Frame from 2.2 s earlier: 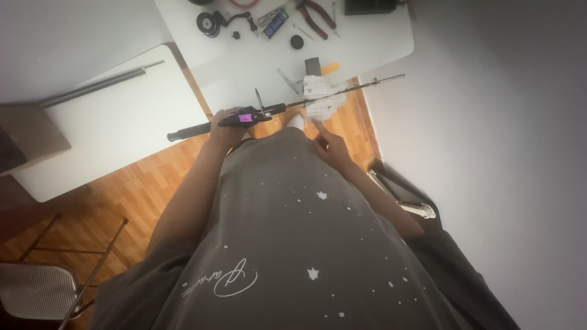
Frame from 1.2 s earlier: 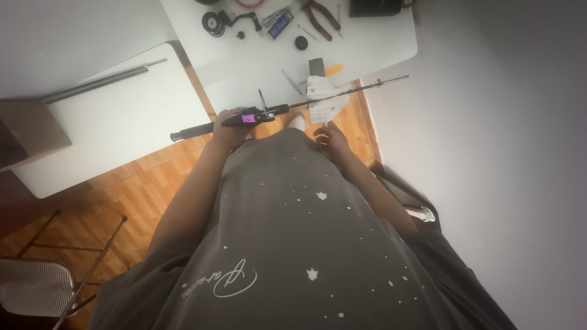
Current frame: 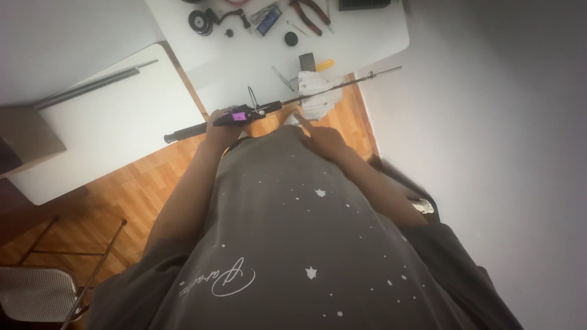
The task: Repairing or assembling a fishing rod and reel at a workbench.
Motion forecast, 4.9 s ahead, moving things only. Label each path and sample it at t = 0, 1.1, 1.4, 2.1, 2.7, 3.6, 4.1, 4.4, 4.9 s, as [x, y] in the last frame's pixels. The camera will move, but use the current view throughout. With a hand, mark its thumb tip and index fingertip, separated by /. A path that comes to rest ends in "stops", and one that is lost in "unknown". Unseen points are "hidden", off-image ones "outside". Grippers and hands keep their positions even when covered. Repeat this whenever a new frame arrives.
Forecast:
metal vise T-handle: [306, 119] [322, 118] [307, 122] [311, 125] [311, 123] [316, 118] [310, 119] [313, 121] [319, 125]
right hand: [299, 138]/[296, 111] [323, 132]/[325, 131] [304, 141]/[299, 116] [307, 130]/[308, 129] [319, 119]/[306, 118] [309, 140]/[312, 115] [303, 137]/[302, 109] [307, 131]/[312, 113] [316, 124]/[318, 127]

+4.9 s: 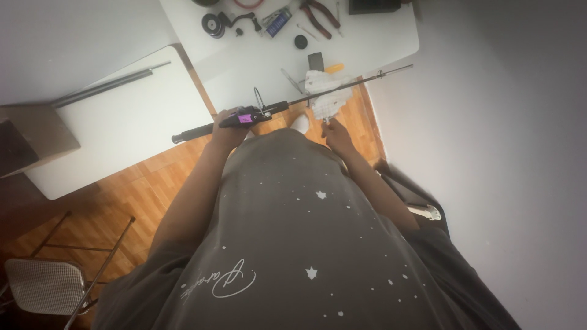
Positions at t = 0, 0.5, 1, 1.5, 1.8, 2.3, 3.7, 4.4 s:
metal vise T-handle: [325, 126] [332, 120] [319, 121] [339, 119] [328, 123] [319, 122] stops
right hand: [321, 126]/[324, 129] [332, 136]/[341, 115] [310, 142]/[310, 117] [332, 133]/[335, 124] [327, 138]/[329, 134] [324, 136]/[327, 120] [324, 114]/[323, 110] [330, 120]/[329, 119]

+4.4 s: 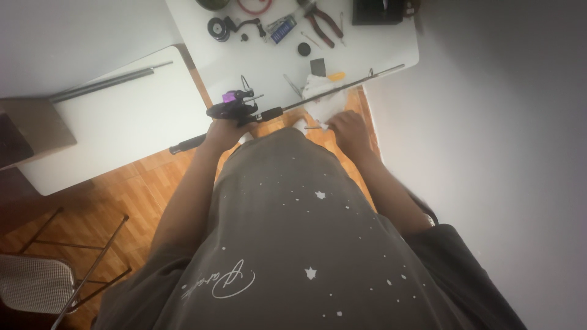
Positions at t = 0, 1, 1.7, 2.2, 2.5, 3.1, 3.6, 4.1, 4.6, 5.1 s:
metal vise T-handle: [316, 127] [318, 130] [311, 131] [311, 131] hidden hidden hidden [332, 132] [312, 136] [323, 137]
right hand: [330, 125]/[329, 124] [333, 123]/[333, 121] [336, 93]/[339, 87] [328, 90]/[337, 83] [334, 104]/[342, 93] [306, 121]/[308, 106] [303, 123]/[307, 104] [334, 135]/[339, 130] [307, 131]/[307, 132] [323, 134]/[322, 129]

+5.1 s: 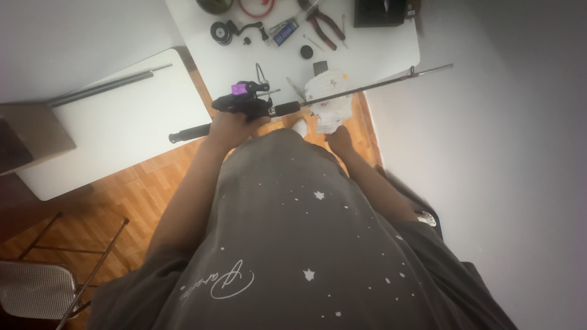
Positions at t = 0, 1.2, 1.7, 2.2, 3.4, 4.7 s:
black fishing rod with purple reel: [286, 108] [291, 104] [310, 99] stops
metal vise T-handle: [326, 135] [345, 133] [319, 131] [308, 135] [298, 132] [322, 128]
left hand: [267, 120]/[259, 111] [273, 116]/[265, 105] [295, 111]/[285, 101] [293, 111]/[288, 103] [288, 113]/[283, 113] [289, 111]/[282, 112]
right hand: [325, 132]/[324, 127] [337, 138]/[345, 124] [316, 148]/[317, 127] [305, 140]/[308, 131] [296, 135]/[291, 129] [326, 124]/[327, 127]

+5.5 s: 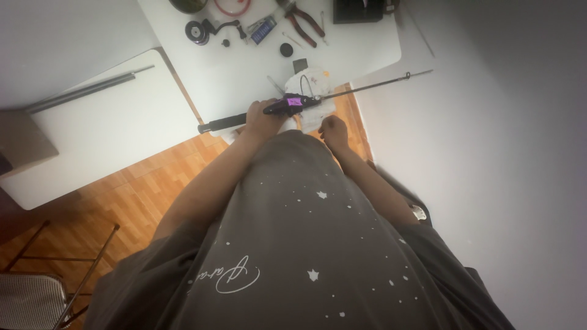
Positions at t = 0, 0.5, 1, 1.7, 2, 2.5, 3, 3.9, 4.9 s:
metal vise T-handle: [320, 129] [296, 131] [306, 130] [325, 121] [323, 120] [321, 126] [299, 130] [309, 127] [324, 116]
right hand: [324, 122]/[322, 125] [296, 133]/[294, 133] [306, 130]/[299, 134] [331, 117]/[332, 121] [326, 115]/[328, 121] [321, 126]/[323, 121] [297, 133]/[292, 130] [309, 124]/[318, 135] [324, 115]/[327, 117]

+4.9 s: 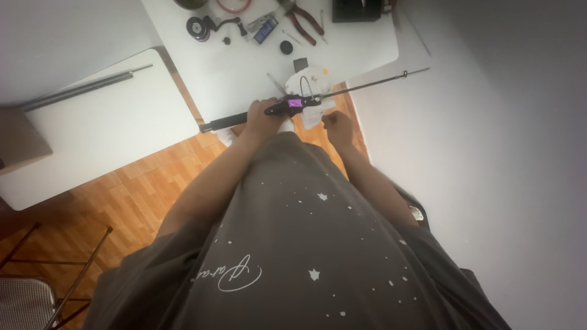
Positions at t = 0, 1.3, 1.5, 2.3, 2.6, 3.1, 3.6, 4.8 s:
metal vise T-handle: [324, 118] [311, 126] [322, 125] [318, 128] [297, 127] [309, 126] [318, 123] [319, 119]
right hand: [324, 117]/[326, 119] [314, 124]/[315, 136] [330, 122]/[326, 135] [320, 119]/[322, 123] [299, 142]/[298, 142] [313, 126]/[309, 131] [322, 116]/[322, 133] [320, 114]/[320, 121]

